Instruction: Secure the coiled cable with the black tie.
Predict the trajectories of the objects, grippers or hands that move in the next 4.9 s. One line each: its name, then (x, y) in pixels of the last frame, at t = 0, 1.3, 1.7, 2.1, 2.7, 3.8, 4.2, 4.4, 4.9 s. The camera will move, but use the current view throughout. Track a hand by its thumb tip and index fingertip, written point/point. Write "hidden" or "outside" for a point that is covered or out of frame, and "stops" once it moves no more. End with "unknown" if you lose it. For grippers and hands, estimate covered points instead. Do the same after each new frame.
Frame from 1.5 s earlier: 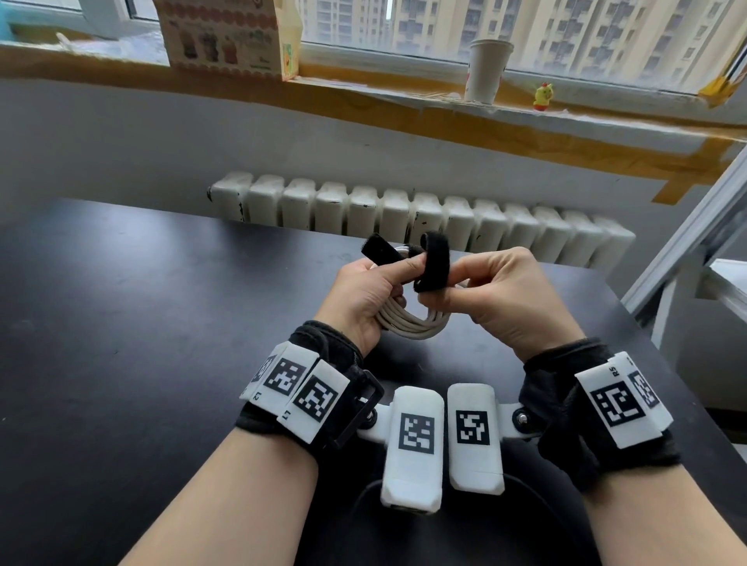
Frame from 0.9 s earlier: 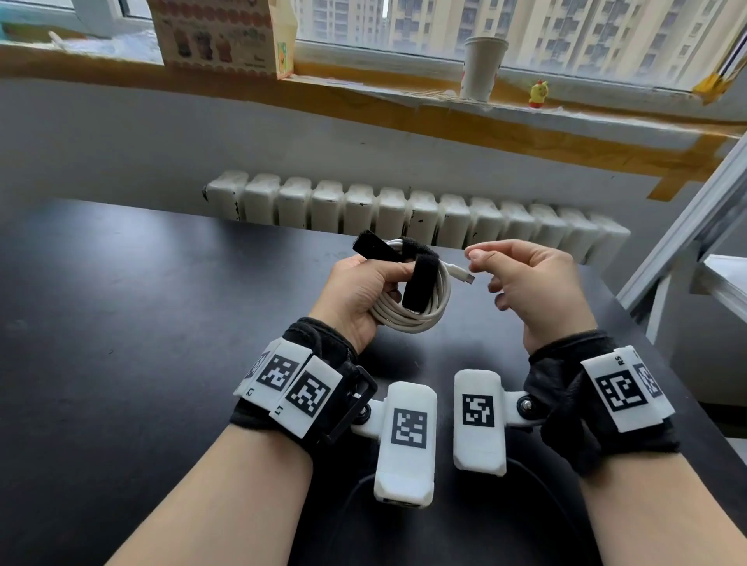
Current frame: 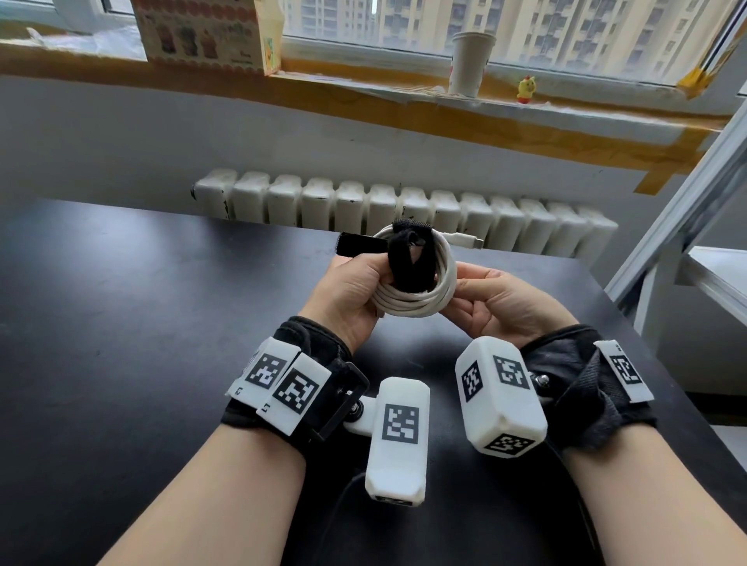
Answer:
coiled white cable: (412, 273) (407, 268) (421, 280) (422, 286) (428, 306) (413, 307) (405, 303) (403, 303) (425, 307)
black velcro tie: (407, 252) (403, 244) (420, 253) (419, 256) (432, 268) (424, 272) (411, 271) (410, 272) (423, 264)
left hand: (419, 254)/(419, 250) (405, 250)/(391, 222) (422, 262)/(409, 236) (430, 264)/(415, 241) (440, 291)/(441, 274) (423, 269)/(423, 268) (414, 266)/(415, 265) (416, 265)/(417, 267) (422, 279)/(434, 260)
right hand: (439, 286)/(425, 266) (442, 261)/(429, 266) (421, 291)/(421, 286) (428, 296)/(423, 270) (453, 266)/(450, 257) (432, 266)/(446, 246) (425, 287)/(443, 268) (420, 293)/(433, 272) (439, 270)/(440, 247)

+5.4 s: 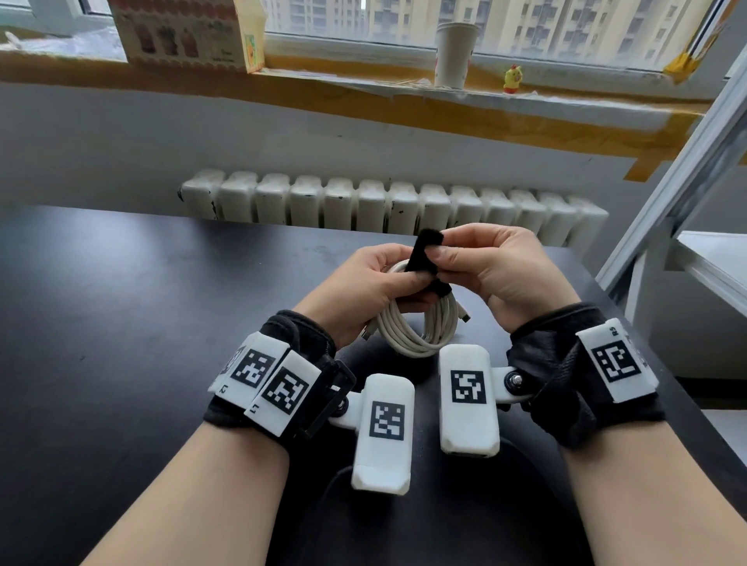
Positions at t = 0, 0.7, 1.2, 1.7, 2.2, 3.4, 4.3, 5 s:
coiled white cable: (417, 312) (420, 296) (417, 311) (410, 302) (407, 300) (408, 312) (405, 304) (417, 295)
black velcro tie: (427, 264) (451, 250) (441, 258) (429, 251) (426, 252) (433, 269) (415, 262) (411, 253)
left hand: (430, 274)/(440, 261) (430, 251)/(438, 242) (428, 259)/(421, 255) (416, 249)/(424, 245) (413, 250)/(419, 243) (446, 261)/(442, 262) (401, 226)/(418, 248) (398, 220)/(419, 240)
right hand: (427, 252)/(428, 244) (468, 230)/(482, 224) (455, 239)/(463, 225) (466, 264)/(450, 222) (439, 248)/(445, 232) (429, 236)/(435, 228) (434, 262)/(433, 249) (411, 258)/(412, 247)

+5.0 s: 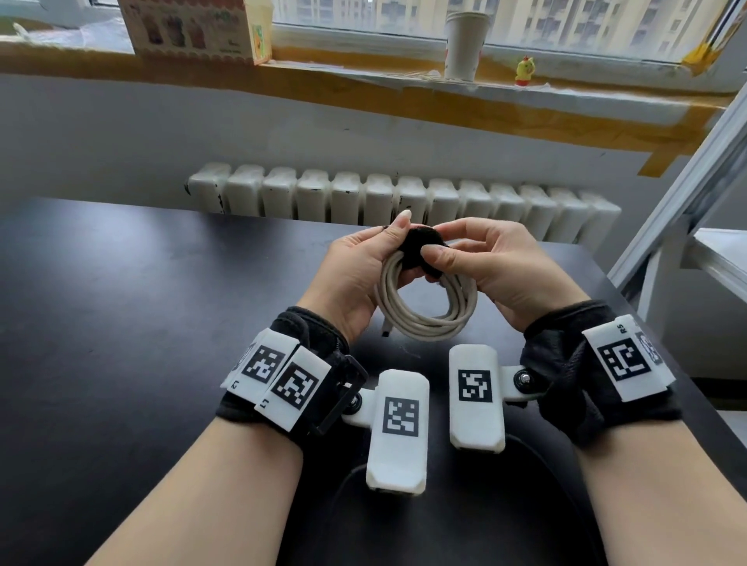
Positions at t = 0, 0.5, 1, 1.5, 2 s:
coiled white cable: (427, 292) (428, 280) (422, 260) (388, 269) (387, 279)
black velcro tie: (421, 249) (421, 243) (416, 218) (386, 240) (383, 254)
left hand: (409, 215)/(430, 236) (404, 212)/(419, 232) (406, 222)/(397, 221) (370, 249)/(371, 244) (367, 270)/(366, 252)
right hand: (421, 254)/(422, 242) (421, 245)/(427, 238) (434, 214)/(444, 219) (417, 265)/(422, 242) (410, 270)/(411, 255)

